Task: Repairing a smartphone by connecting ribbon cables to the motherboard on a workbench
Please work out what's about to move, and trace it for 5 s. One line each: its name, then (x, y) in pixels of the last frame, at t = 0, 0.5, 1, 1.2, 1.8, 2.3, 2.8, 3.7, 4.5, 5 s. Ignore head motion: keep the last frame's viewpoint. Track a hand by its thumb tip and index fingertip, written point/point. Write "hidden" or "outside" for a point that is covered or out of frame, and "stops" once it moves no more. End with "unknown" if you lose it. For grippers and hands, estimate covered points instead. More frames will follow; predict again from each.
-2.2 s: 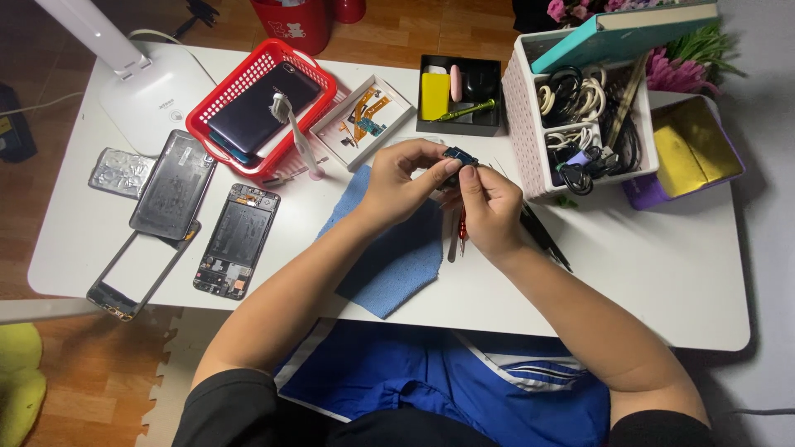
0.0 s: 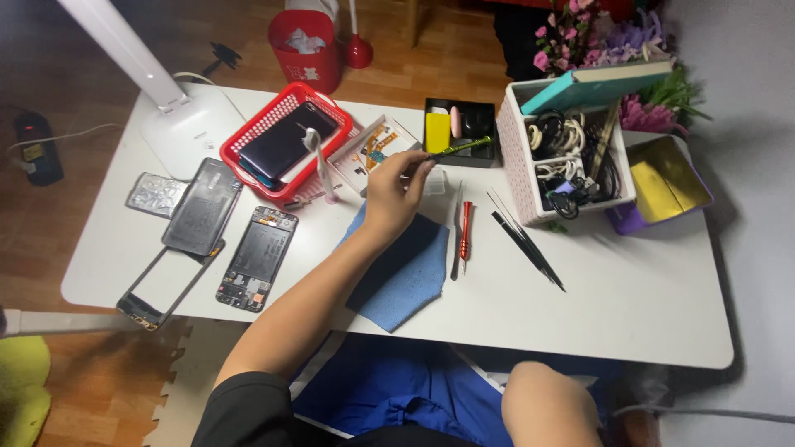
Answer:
phone motherboard: hidden (433, 181) (426, 183) (427, 184) (423, 184) (419, 184) stops
black open phone chassis: (257, 258) (257, 258) (257, 258) (257, 258) (257, 258) (257, 258) (248, 267) (253, 293) (370, 273) (387, 257)
left hand: (429, 164)/(426, 158) (439, 184)/(437, 180) (416, 186)/(426, 182) (418, 193)/(426, 184) (440, 201)/(436, 191) (257, 300)/(208, 283) (260, 310)/(206, 296) (256, 340)/(210, 319) (330, 285)/(317, 235) (388, 200)/(383, 206)

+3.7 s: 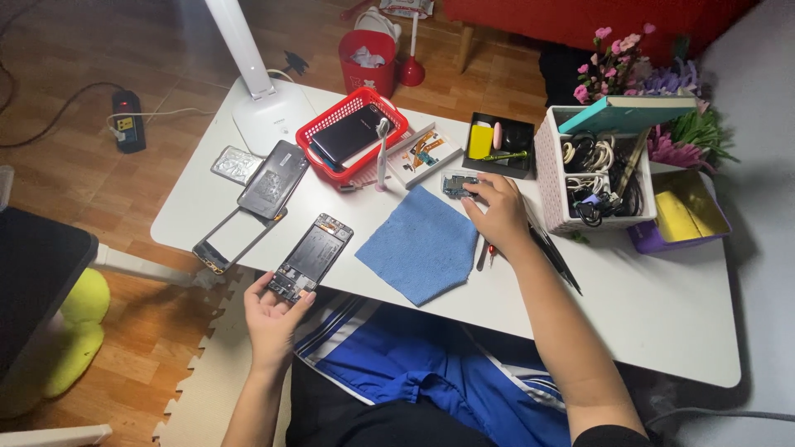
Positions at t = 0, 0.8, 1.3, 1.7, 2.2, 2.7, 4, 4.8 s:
black open phone chassis: (311, 258) (412, 254) (426, 247) (434, 248) (435, 252) (435, 248) stops
left hand: (307, 298)/(271, 275) (378, 259)/(371, 218) (434, 198)/(428, 204) (441, 206)/(440, 201) (459, 243)/(452, 210) (458, 231)/(446, 203) (450, 213)/(447, 177) (438, 191)/(439, 186)
right hand: (465, 201)/(465, 185) (469, 202)/(471, 185) (469, 202)/(471, 185) (484, 190)/(485, 175) (506, 190)/(502, 184) (480, 201)/(478, 180) (470, 193)/(470, 189) (464, 198)/(462, 195)

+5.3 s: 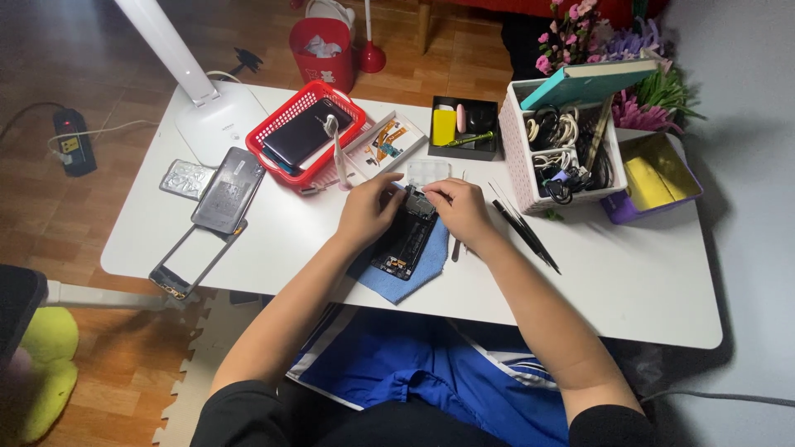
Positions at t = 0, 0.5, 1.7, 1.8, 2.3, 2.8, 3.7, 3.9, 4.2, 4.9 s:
left hand: (402, 194)/(402, 176) (409, 201)/(403, 185) (415, 210)/(412, 203) (415, 211)/(412, 205) (418, 216)/(416, 212) (417, 215)/(415, 212) (375, 154)/(377, 147) (374, 155)/(375, 146) (372, 159)/(377, 151) (387, 157)/(399, 127)
right hand: (427, 192)/(424, 188) (430, 193)/(428, 187) (435, 201)/(436, 196) (435, 201)/(436, 197) (435, 200)/(437, 196) (446, 183)/(447, 183) (444, 186)/(443, 188) stops

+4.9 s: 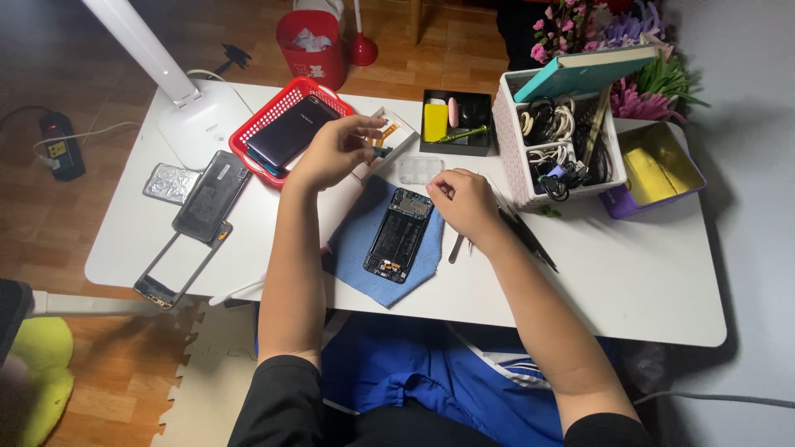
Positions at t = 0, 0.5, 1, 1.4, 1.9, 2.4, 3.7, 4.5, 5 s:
left hand: (374, 155)/(385, 124) (400, 161)/(405, 142) (425, 172)/(429, 164) (425, 183)/(429, 176) (420, 184)/(422, 182) (416, 192)/(420, 188) (410, 195)/(413, 190) (412, 193)/(414, 187) (370, 149)/(365, 143)
right hand: (435, 187)/(433, 189) (433, 187)/(432, 188) (427, 182)/(426, 180) (432, 180)/(429, 180) (436, 179)/(431, 180) (433, 182)/(431, 184) (421, 209)/(415, 207) (427, 193)/(420, 191) (427, 193)/(418, 192)

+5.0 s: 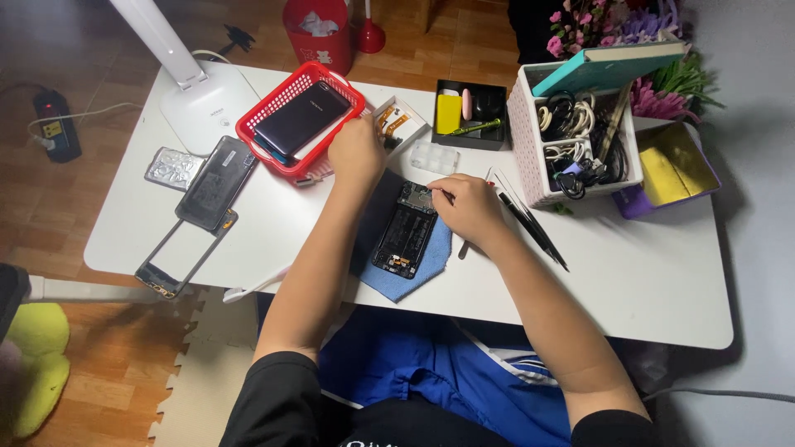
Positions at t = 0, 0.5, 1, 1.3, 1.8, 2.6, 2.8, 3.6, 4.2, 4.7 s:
small teal charging board: (391, 144) (395, 144) (395, 142) (416, 109) (386, 230) (397, 275) (399, 275) stops
left hand: (378, 142)/(374, 135) (388, 152)/(382, 143) (389, 150)/(385, 142) (408, 117)/(398, 112) (385, 226)/(382, 219) (382, 271)/(383, 267) (388, 274)/(387, 268) (389, 274)/(391, 274) (394, 272)/(389, 266) (396, 274)/(387, 265)

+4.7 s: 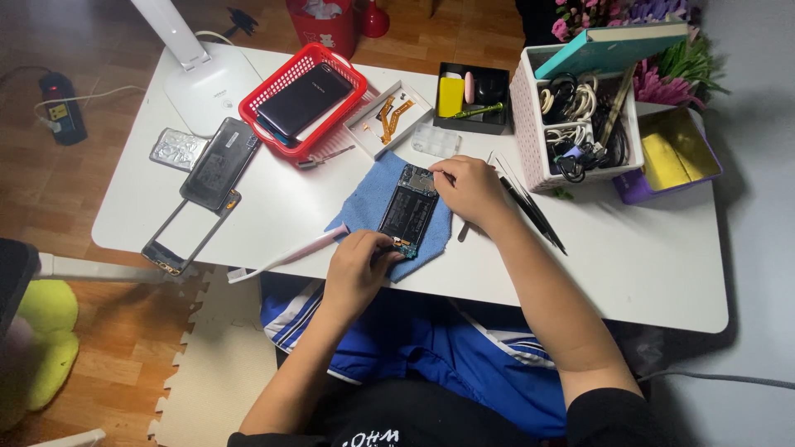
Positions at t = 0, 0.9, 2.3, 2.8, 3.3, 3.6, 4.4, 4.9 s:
black open phone chassis: (409, 212) (409, 212) (416, 207) (422, 195) stops
small teal charging board: (406, 251) (410, 251) (422, 233) stops
left hand: (400, 253)/(390, 245) (400, 258)/(402, 248) (398, 242)/(391, 240) (396, 207)/(393, 192) (382, 124)/(378, 122) (381, 128)/(372, 120) (394, 133)/(385, 126) (397, 133)/(383, 120)
right hand: (439, 172)/(430, 170) (441, 173)/(431, 170) (438, 176)/(434, 165) (441, 174)/(439, 155) stops

